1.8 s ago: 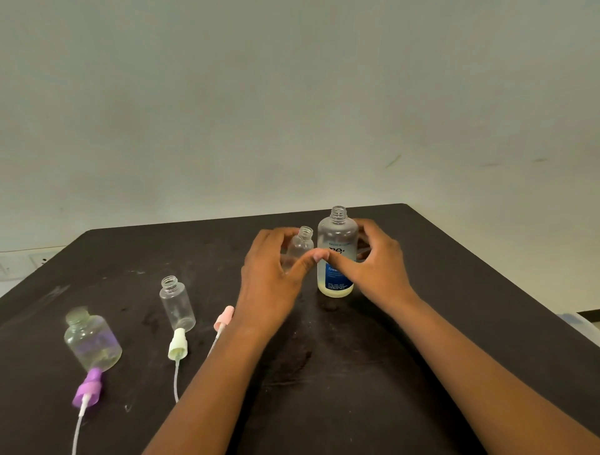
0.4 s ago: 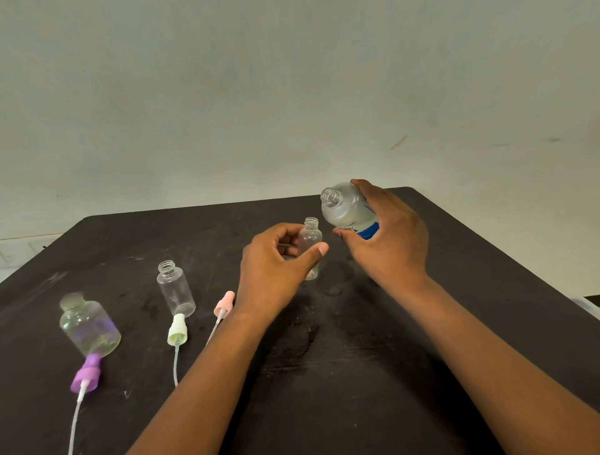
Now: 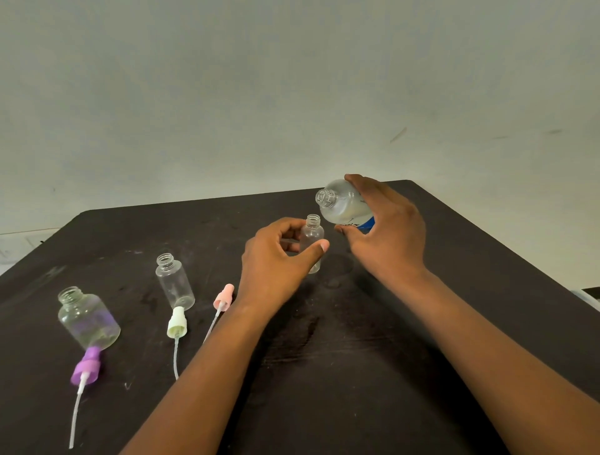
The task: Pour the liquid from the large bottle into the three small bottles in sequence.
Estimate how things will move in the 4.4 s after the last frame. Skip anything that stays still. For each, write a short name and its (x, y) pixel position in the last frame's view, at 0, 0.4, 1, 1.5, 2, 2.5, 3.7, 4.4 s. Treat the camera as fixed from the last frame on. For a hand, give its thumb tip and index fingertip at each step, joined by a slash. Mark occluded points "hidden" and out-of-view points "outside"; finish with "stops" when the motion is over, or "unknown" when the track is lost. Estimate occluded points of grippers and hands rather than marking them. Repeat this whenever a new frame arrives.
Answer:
left hand: (323, 238)/(309, 222) (324, 240)/(310, 225) (324, 242)/(311, 229) (325, 244)/(313, 231) (325, 245)/(313, 232) stops
right hand: (337, 228)/(352, 177) (340, 229)/(349, 179) (346, 230)/(348, 181) (347, 230)/(347, 181) (349, 229)/(347, 182) (353, 228)/(348, 181) stops

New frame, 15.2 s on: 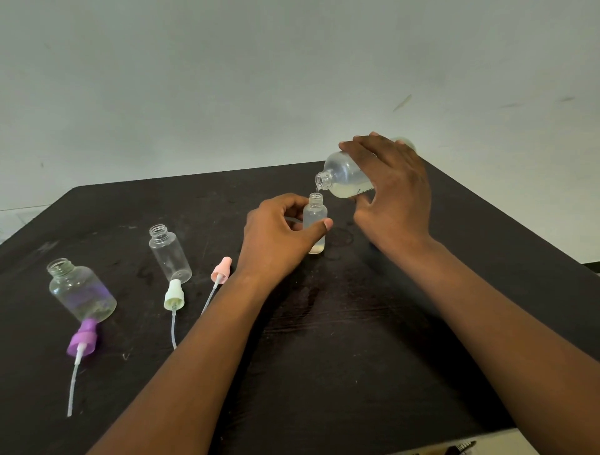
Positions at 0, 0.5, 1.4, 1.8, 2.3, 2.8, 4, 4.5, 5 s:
large clear bottle with blue label: (357, 171) (356, 172) (359, 166) (352, 179) (341, 190) (341, 192) (338, 197) (343, 189) (366, 169)
small clear round-shouldered bottle: (316, 220) (315, 221) (288, 214) (282, 215) (281, 217) (278, 193) stops
small clear cylindrical bottle: (170, 254) (170, 254) (170, 254) (170, 254) (170, 254) (170, 254) (166, 248) (254, 180) (318, 192)
left hand: (328, 219)/(315, 207) (328, 217)/(315, 207) (300, 206)/(288, 202) (295, 207)/(279, 202) (298, 211)/(275, 201) (282, 191)/(257, 162) (177, 235)/(166, 245) (264, 164)/(248, 145) (328, 183)/(309, 167)
right hand: (367, 195)/(352, 144) (364, 194)/(349, 144) (335, 178)/(360, 141) (331, 178)/(351, 153) (322, 182)/(342, 164) (319, 183)/(342, 167) (316, 192)/(338, 168) (323, 180)/(346, 159) (344, 164)/(371, 147)

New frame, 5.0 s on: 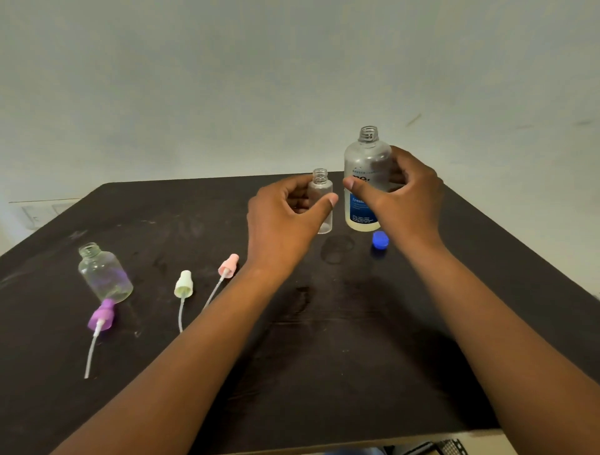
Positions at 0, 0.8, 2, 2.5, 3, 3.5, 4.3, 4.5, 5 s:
small clear cylindrical bottle: (321, 200) (327, 217) (324, 225) stops
left hand: (330, 192)/(314, 176) (337, 212)/(323, 193) (337, 220)/(322, 206) stops
right hand: (346, 175)/(373, 161) (344, 199)/(363, 152) (359, 203)/(356, 156) (361, 206)/(353, 160) (363, 208)/(353, 160) (366, 205)/(353, 159) (369, 204)/(354, 159) stops

